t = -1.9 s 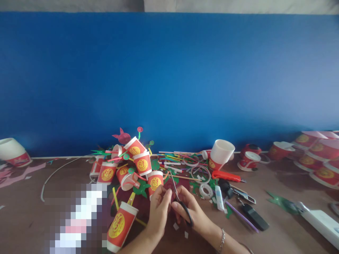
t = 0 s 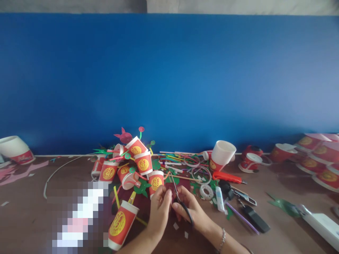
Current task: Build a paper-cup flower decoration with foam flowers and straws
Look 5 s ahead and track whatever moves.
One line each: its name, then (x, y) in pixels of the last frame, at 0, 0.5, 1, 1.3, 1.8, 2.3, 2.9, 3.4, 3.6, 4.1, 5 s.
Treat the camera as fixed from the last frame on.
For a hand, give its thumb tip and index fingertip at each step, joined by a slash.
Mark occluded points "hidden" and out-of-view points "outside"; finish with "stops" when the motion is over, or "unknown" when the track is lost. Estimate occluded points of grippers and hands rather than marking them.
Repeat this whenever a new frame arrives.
right hand: (172, 207)/(176, 200) (173, 207)/(177, 200) (173, 206)/(176, 199) (173, 205)/(176, 199) (173, 207)/(175, 200) (173, 206)/(176, 199) (173, 205)/(173, 193) (174, 206)/(174, 195) stops

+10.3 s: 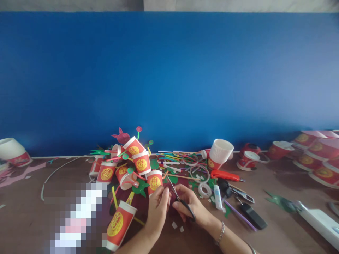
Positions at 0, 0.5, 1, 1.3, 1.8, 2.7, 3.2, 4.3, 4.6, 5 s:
black-handled scissors: (179, 199) (178, 200) (178, 199) (178, 199) (178, 200) (178, 201) (178, 200) (194, 185) (191, 187) (188, 185)
small dark red foam piece: (169, 190) (169, 190) (168, 191) (169, 191) (168, 192) (168, 192) (168, 192) (183, 205) hidden hidden
left hand: (169, 188)/(166, 200) (167, 188)/(165, 201) (164, 187)/(164, 199) (166, 187)/(165, 200) (163, 187)/(164, 198) (163, 187)/(165, 196) (165, 187)/(165, 199) (181, 204)/(183, 212) (185, 217)/(194, 216) (180, 214)/(191, 213)
right hand: (172, 207)/(173, 196) (172, 206)/(173, 197) (172, 206)/(173, 197) (172, 206)/(173, 196) (171, 206)/(173, 197) (171, 206)/(173, 197) (171, 207)/(173, 199) (188, 185)/(190, 188) (191, 187)/(189, 191) (191, 187)/(186, 182)

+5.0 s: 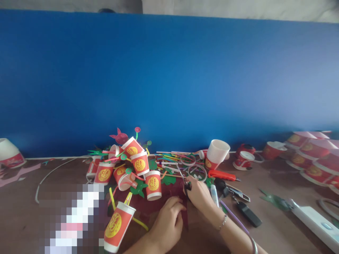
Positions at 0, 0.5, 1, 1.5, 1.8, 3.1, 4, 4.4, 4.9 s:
black-handled scissors: (186, 185) (184, 183) (177, 193) (175, 195) (178, 196) (185, 195) (179, 203) stops
dark red foam sheet: (170, 194) (175, 201) (172, 204) (174, 207) (174, 204) (172, 192) (172, 194) stops
left hand: (178, 214)/(189, 212) (169, 211)/(175, 197) (168, 208)/(169, 193) (171, 207)/(172, 199) (176, 199)/(174, 194) (170, 188)/(169, 196) (169, 191)/(168, 189) (170, 190)/(168, 199) (170, 191)/(168, 199)
right hand: (189, 187)/(184, 182) (189, 188)/(184, 180) (184, 204)/(176, 193) (183, 206)/(175, 195) (177, 198)/(173, 187) (178, 199)/(179, 198) (172, 210)/(173, 211) stops

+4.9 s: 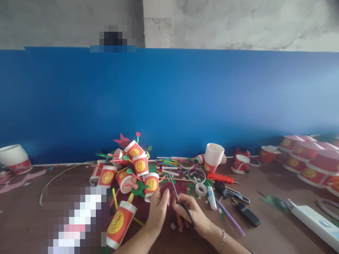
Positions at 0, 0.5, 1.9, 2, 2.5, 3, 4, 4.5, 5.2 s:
black-handled scissors: (179, 202) (179, 201) (180, 200) (180, 200) (180, 200) (180, 200) (185, 193) (178, 204) (178, 204)
left hand: (170, 189)/(168, 198) (170, 188)/(168, 199) (167, 187)/(165, 197) (167, 187)/(166, 198) (166, 187)/(163, 198) (165, 187)/(163, 197) (178, 193)/(175, 198) (169, 186)/(166, 195) (170, 187)/(168, 195)
right hand: (173, 206)/(175, 209) (173, 206)/(176, 210) (173, 205)/(177, 209) (173, 204)/(176, 207) (173, 205)/(177, 209) (172, 204)/(177, 209) (177, 194)/(182, 199) (170, 210)/(173, 211) (170, 210)/(175, 212)

